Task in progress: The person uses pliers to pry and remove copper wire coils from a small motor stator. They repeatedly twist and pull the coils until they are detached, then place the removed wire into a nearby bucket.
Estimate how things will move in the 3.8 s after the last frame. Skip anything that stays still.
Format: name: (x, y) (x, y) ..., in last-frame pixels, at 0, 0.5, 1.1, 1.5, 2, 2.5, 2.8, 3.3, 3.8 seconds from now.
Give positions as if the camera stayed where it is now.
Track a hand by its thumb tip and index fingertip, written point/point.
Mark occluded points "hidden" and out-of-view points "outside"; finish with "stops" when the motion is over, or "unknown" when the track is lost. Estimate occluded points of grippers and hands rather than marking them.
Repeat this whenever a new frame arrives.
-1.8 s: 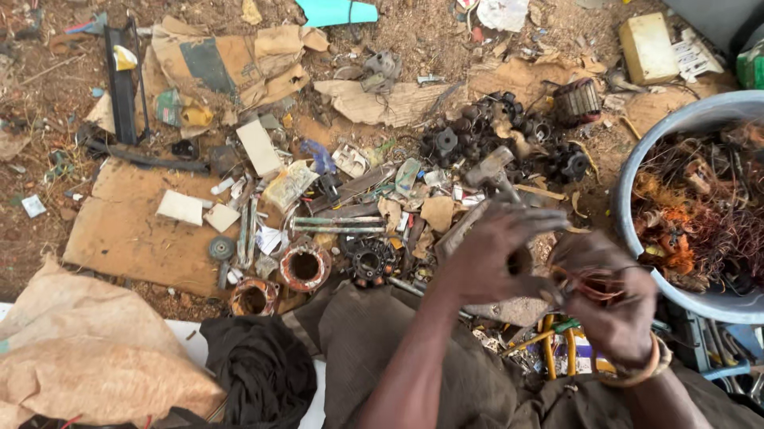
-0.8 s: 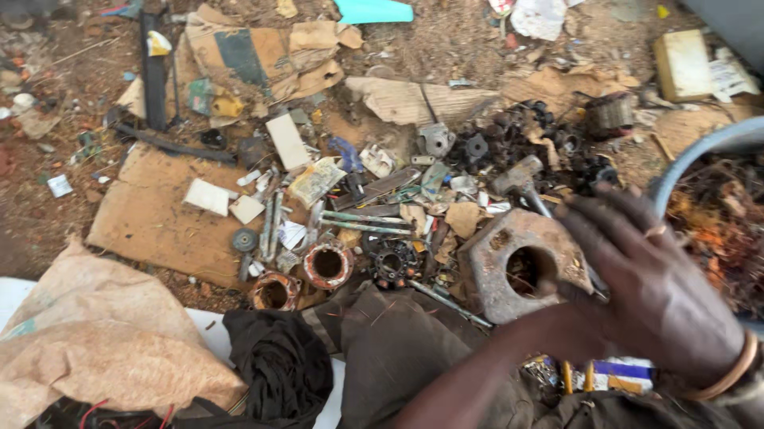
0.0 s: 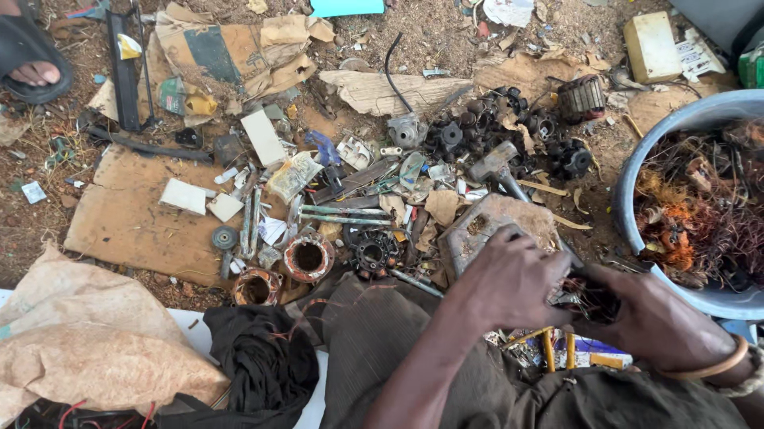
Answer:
bundle of copper wire: (581, 296) (609, 253) (598, 261) (621, 276) (506, 223) (481, 270) (525, 212) (526, 245) (516, 239)
left hand: (577, 325)/(549, 272) (609, 324)/(596, 214) (561, 244)/(569, 226) (568, 295)/(564, 237) (535, 227)/(528, 216) (463, 207)/(465, 207) (471, 214)/(434, 158) (562, 300)/(539, 191) (545, 260)/(545, 235)
right hand: (577, 336)/(583, 286) (614, 271)/(616, 252) (565, 278)/(575, 211) (625, 287)/(636, 264) (556, 315)/(587, 255) (455, 319)/(475, 250) (528, 257)/(539, 258) (527, 237)/(530, 226) (500, 281)/(552, 161)

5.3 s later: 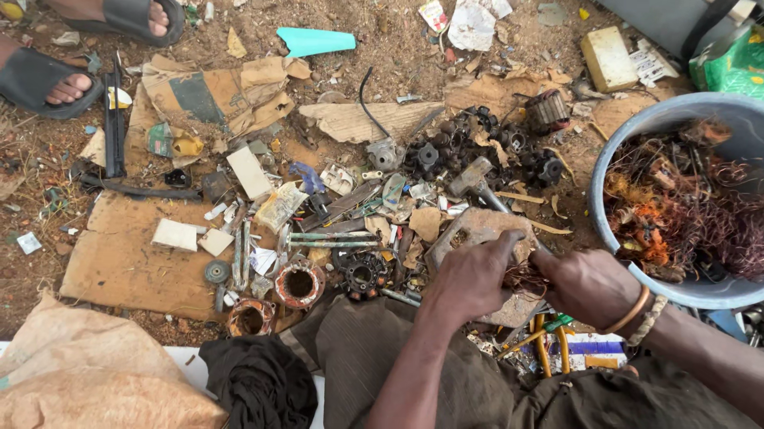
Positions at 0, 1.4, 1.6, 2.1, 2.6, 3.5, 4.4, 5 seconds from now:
bundle of copper wire: (525, 274) (506, 241) (500, 246) (465, 264) (435, 258) (436, 260) (407, 255) (448, 260)
left hand: (486, 271)/(511, 242) (491, 253)/(494, 213) (483, 265)/(479, 188) (478, 234)/(470, 226) (405, 203)/(398, 201) (395, 209)/(388, 211) (348, 220)/(340, 218) (407, 215)/(403, 215)
right hand: (547, 279)/(548, 272) (482, 292)/(513, 209) (471, 292)/(479, 234) (460, 317)/(468, 250) (531, 332)/(511, 304) (483, 309)/(477, 287) (483, 345)/(470, 324) (506, 287)/(483, 273)

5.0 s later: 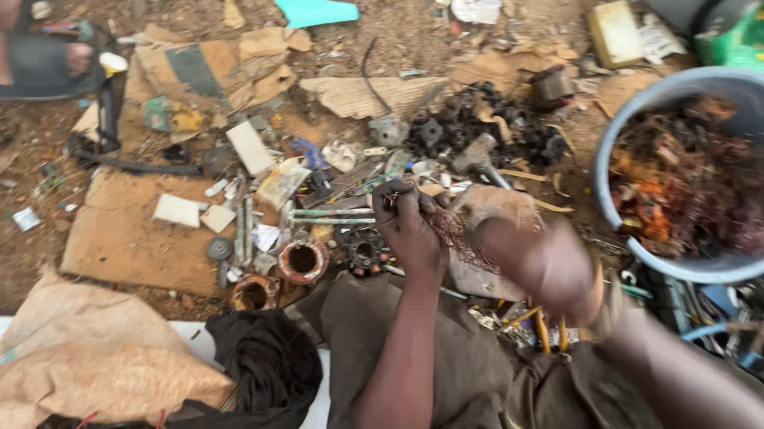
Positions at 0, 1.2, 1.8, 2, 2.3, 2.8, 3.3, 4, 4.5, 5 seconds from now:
bundle of copper wire: (451, 236) (547, 244) (554, 233) (595, 238) outside hidden hidden hidden hidden hidden
black cloth rag: (265, 363) (265, 363) (265, 363) (265, 363) (265, 363) (265, 363) (280, 374) (501, 241) (256, 269) (234, 319)
left hand: (412, 191)/(407, 190) (527, 263)/(521, 237) (536, 271)/(533, 234) (534, 292)/(537, 238) (453, 213)/(433, 184) (274, 241)/(243, 227) (241, 385)/(239, 373) (516, 280)/(507, 213) (269, 244)/(238, 238) (374, 260)/(361, 220)
right hand: (508, 263)/(486, 250) (560, 262)/(561, 221) (535, 223)/(539, 215) (574, 233)/(584, 229) (746, 153)/outside (561, 309)/(566, 259) (556, 285)/(482, 231) (508, 236)/(497, 207) (584, 227)/(480, 221) (558, 254)/(510, 250)

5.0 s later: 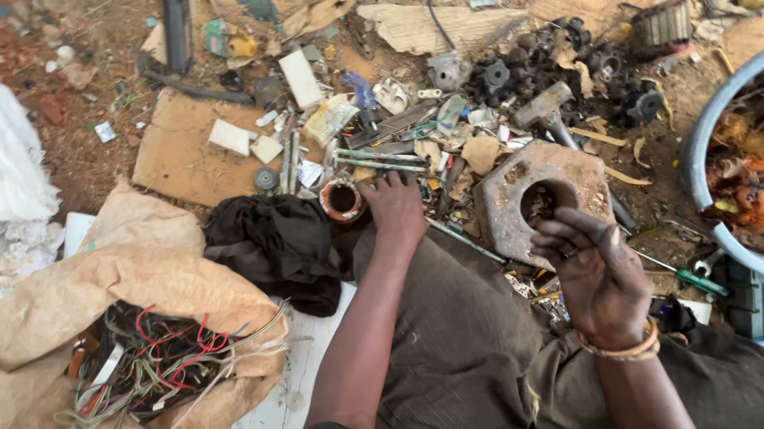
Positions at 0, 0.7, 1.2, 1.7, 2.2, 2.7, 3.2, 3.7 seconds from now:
black spoked motor stator: (394, 191) (544, 203) (570, 204) (556, 206) (550, 205) (558, 199) (563, 197) (577, 195)
left hand: (414, 211)/(406, 169) (538, 226)/(528, 140) (507, 211)/(512, 198) (502, 215)/(501, 203) (502, 227)/(496, 204) (517, 231)/(510, 201) (513, 212)/(505, 206) (528, 210)/(525, 205)
right hand: (619, 228)/(563, 218) (589, 211)/(552, 185) (618, 214)/(593, 191) (603, 217)/(571, 199) (588, 224)/(564, 206) (579, 216)/(562, 191) (593, 217)/(584, 186) (601, 214)/(594, 186)

